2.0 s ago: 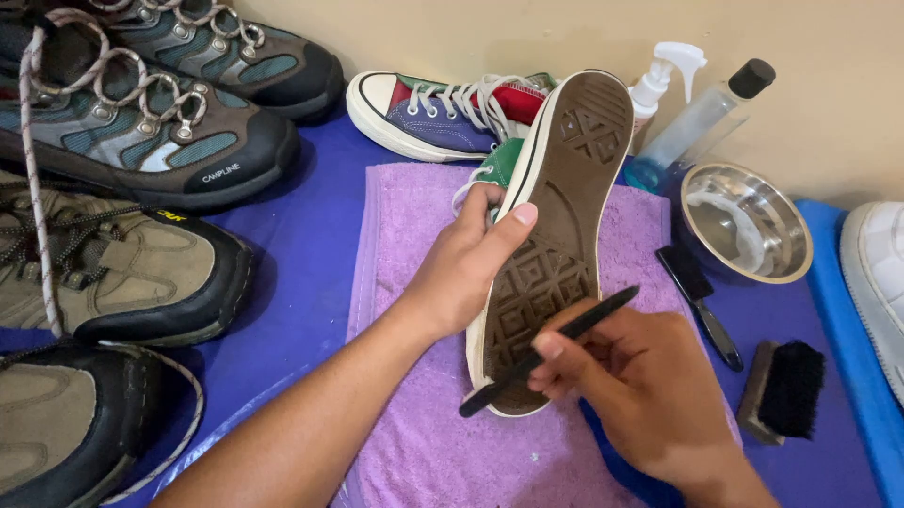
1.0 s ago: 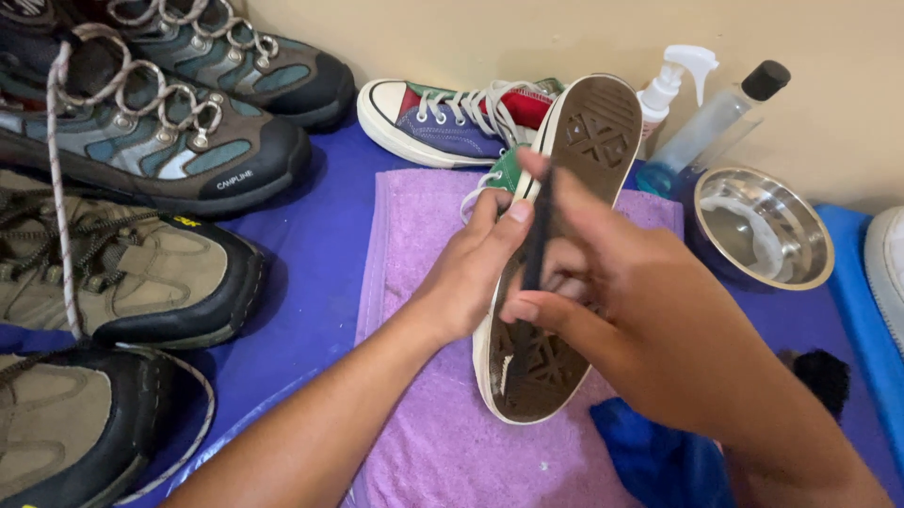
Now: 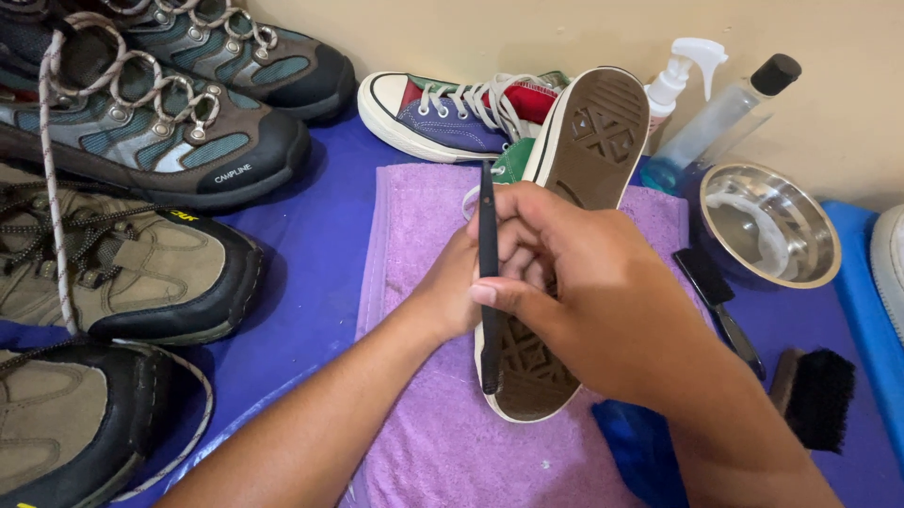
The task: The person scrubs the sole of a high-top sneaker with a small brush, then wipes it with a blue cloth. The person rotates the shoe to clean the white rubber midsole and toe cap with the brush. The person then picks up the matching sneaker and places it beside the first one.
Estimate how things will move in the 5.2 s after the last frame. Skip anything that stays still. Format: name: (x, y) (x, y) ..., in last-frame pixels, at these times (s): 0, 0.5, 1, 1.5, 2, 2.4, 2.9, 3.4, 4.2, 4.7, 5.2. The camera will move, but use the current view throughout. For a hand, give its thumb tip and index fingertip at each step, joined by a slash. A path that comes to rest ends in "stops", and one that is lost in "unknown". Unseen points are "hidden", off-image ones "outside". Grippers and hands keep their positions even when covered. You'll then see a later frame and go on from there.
green high-top sneaker with brown sole: (576, 198) (572, 210) (572, 191) (571, 227) (576, 197) (572, 189) (575, 190) (573, 211) (579, 192) stops
black toothbrush with white bristles: (489, 277) (485, 294) (499, 278) (510, 258) (496, 280) (499, 280) (505, 270) (503, 295) (502, 268) (501, 265) (509, 281)
left hand: (543, 235)/(540, 246) (537, 235)/(559, 242) (541, 248)/(552, 217) (539, 223)/(526, 221) (540, 240)/(521, 223) (532, 223)/(534, 224) (533, 213)/(529, 223) (538, 208)/(521, 220) (545, 232)/(527, 220) (548, 233)/(537, 224) (533, 217)/(524, 219)
right hand: (477, 290)/(471, 231) (473, 320)/(499, 293) (482, 291)/(496, 267) (496, 260)/(495, 236) (479, 294)/(499, 268) (483, 281)/(502, 249) (491, 280)/(530, 264) (493, 315)/(533, 299) (483, 276)/(539, 258) (481, 280)/(526, 253) (491, 291)/(530, 287)

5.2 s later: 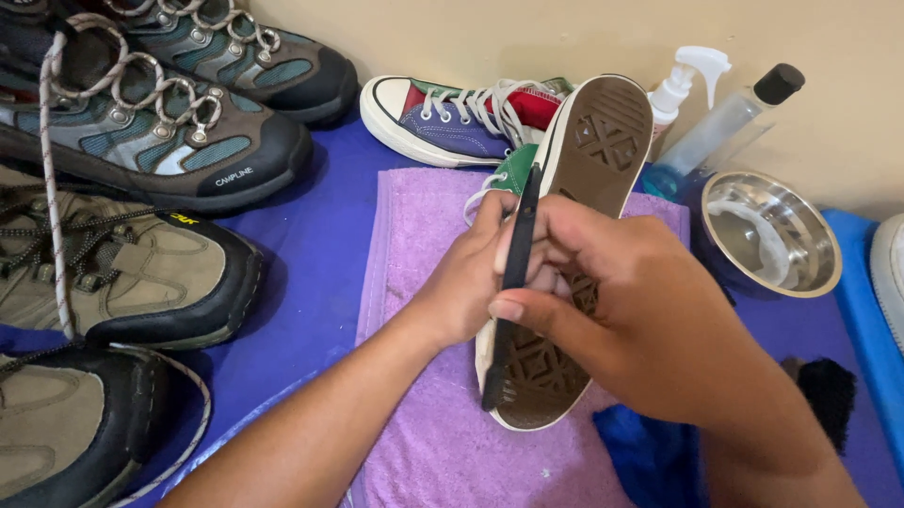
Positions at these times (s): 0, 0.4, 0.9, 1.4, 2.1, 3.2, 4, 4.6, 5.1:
green high-top sneaker with brown sole: (579, 198) (578, 209) (575, 213) (575, 216) (577, 209) (578, 216) (578, 219) (578, 203) (571, 226)
black toothbrush with white bristles: (513, 288) (501, 289) (501, 294) (506, 304) (505, 289) (506, 298) (509, 301) (511, 288) (498, 310)
left hand: (535, 223)/(526, 224) (540, 252)/(525, 229) (547, 249)/(540, 237) (536, 210)/(526, 216) (534, 224)/(522, 226) (532, 211)/(523, 223) (534, 213)/(521, 225) (524, 218)/(525, 226) (537, 237)/(528, 214)
right hand: (494, 298)/(533, 294) (481, 306)/(503, 284) (487, 307)/(496, 289) (488, 325)/(499, 305) (492, 297)/(525, 281) (490, 310)/(512, 297) (493, 315)/(520, 300) (492, 295)/(528, 275) (489, 321)/(507, 304)

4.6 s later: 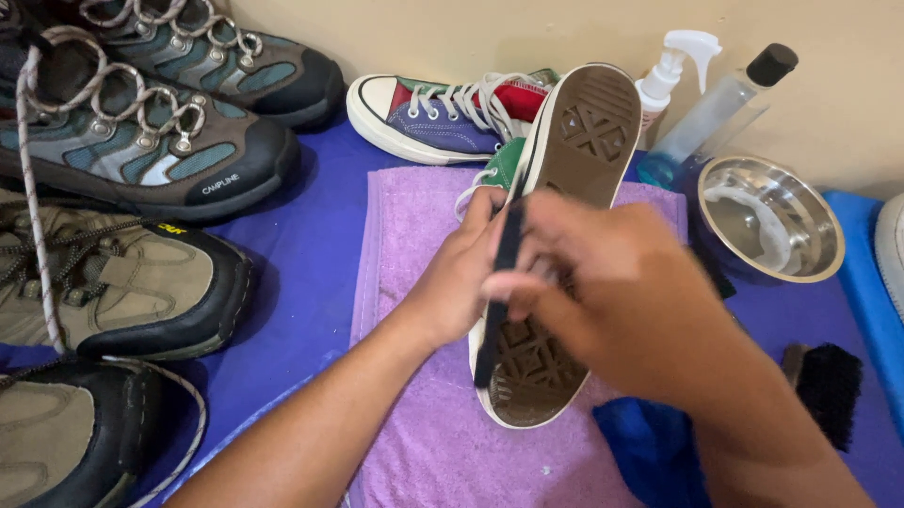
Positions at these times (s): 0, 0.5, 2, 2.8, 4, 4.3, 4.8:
green high-top sneaker with brown sole: (568, 198) (562, 221) (557, 243) (551, 248) (549, 251) (556, 226) (551, 247)
black toothbrush with white bristles: (500, 286) (488, 309) (521, 274) (521, 280) (520, 285) (496, 326) (495, 356)
left hand: (513, 215)/(516, 223) (528, 233)/(519, 210) (515, 204)/(514, 221) stops
right hand: (481, 295)/(516, 274) (479, 321)/(497, 303) (509, 288)/(542, 273) (505, 288)/(534, 272) (505, 290)/(538, 276) (482, 329)/(523, 316) (479, 367)/(517, 353)

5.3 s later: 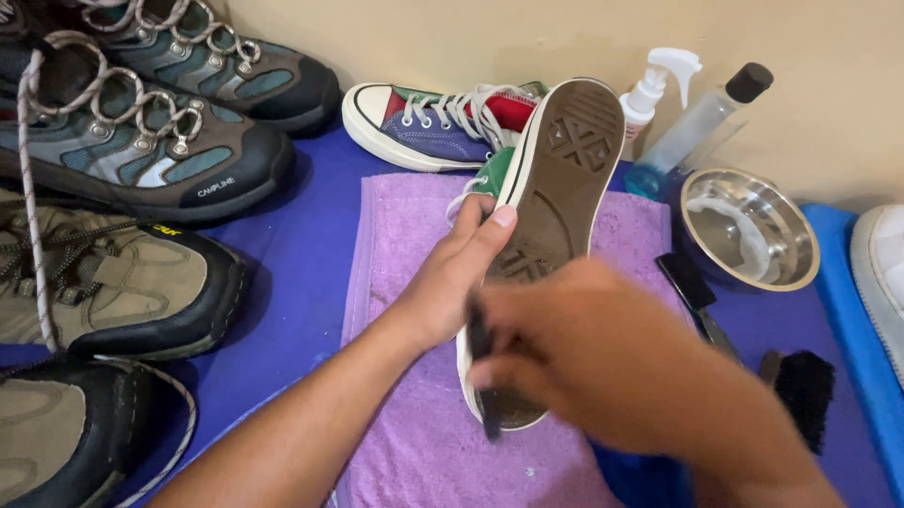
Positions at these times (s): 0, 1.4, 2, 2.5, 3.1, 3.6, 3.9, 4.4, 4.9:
green high-top sneaker with brown sole: (540, 251) (523, 252) stops
black toothbrush with white bristles: (482, 361) (639, 325) (833, 266) (827, 263) (678, 312) (613, 355) (649, 320) (634, 332) (619, 336)
left hand: (503, 211)/(501, 231) (480, 208)/(516, 203) (478, 206)/(512, 209) (478, 206)/(507, 216) (481, 208)/(506, 218) (481, 209)/(505, 223) (482, 208)/(504, 224) (482, 209)/(510, 216) (483, 210)/(505, 222)
right hand: (472, 376)/(513, 359) (643, 312)/(643, 309) (854, 272)/(873, 273) (835, 256)/(852, 265) (709, 265)/(678, 292) (613, 336)/(614, 342) (665, 291)/(652, 305) (645, 298)/(632, 316) (619, 306)/(615, 325)

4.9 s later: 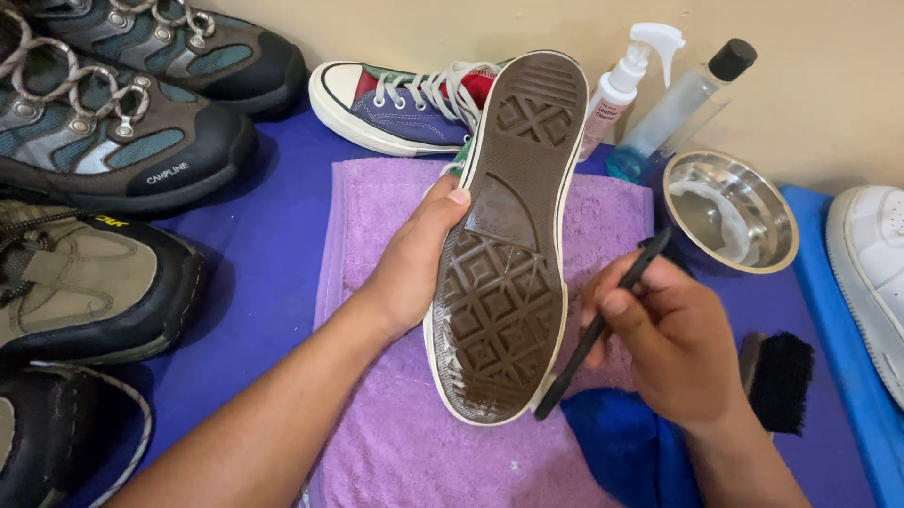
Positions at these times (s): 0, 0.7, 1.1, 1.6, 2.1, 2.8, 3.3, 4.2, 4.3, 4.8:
black toothbrush with white bristles: (603, 322) (608, 325) (623, 310) (608, 312) (591, 316) (585, 328) (604, 311) (585, 331) (626, 297) (636, 296)
right hand: (603, 290)/(599, 311) (614, 284)/(613, 301) (644, 276)/(626, 287) (623, 279)/(610, 292) (604, 277)/(592, 293) (586, 295)/(584, 311) (605, 278)/(602, 287) (584, 299)/(583, 312) (637, 262)/(623, 280) (654, 263)/(634, 280)

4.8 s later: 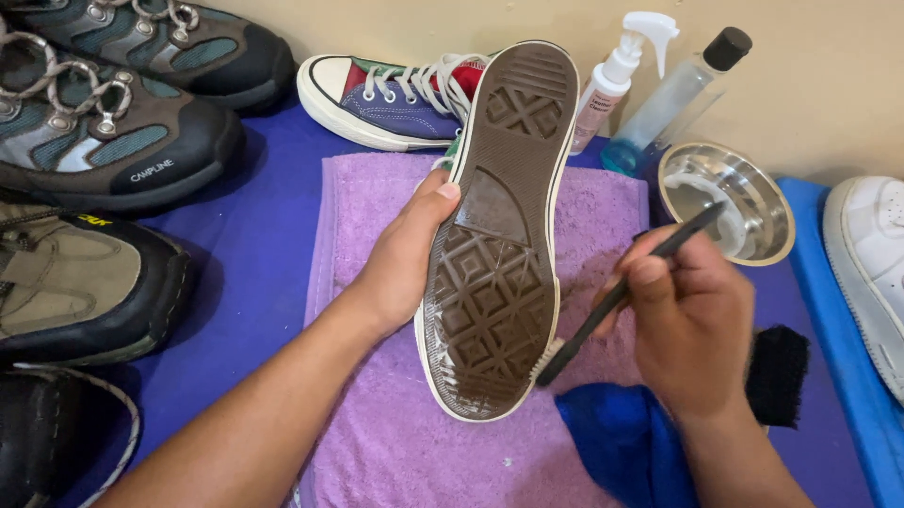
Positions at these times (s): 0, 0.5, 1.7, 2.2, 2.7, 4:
black toothbrush with white bristles: (629, 291) (614, 298) (713, 227) (607, 303) stops
blue cloth: (627, 444) (627, 444) (627, 444) (627, 444) (668, 439) (448, 280)
left hand: (450, 188)/(477, 201) (448, 185)/(475, 199) (443, 184)/(485, 174) (447, 185)/(482, 188) (450, 186)/(490, 175) (469, 193)/(486, 195)
right hand: (646, 257)/(627, 274) (613, 263)/(612, 281) (689, 235)/(702, 281) (609, 400)/(630, 362) (660, 455)/(649, 449) (496, 309)/(484, 279)

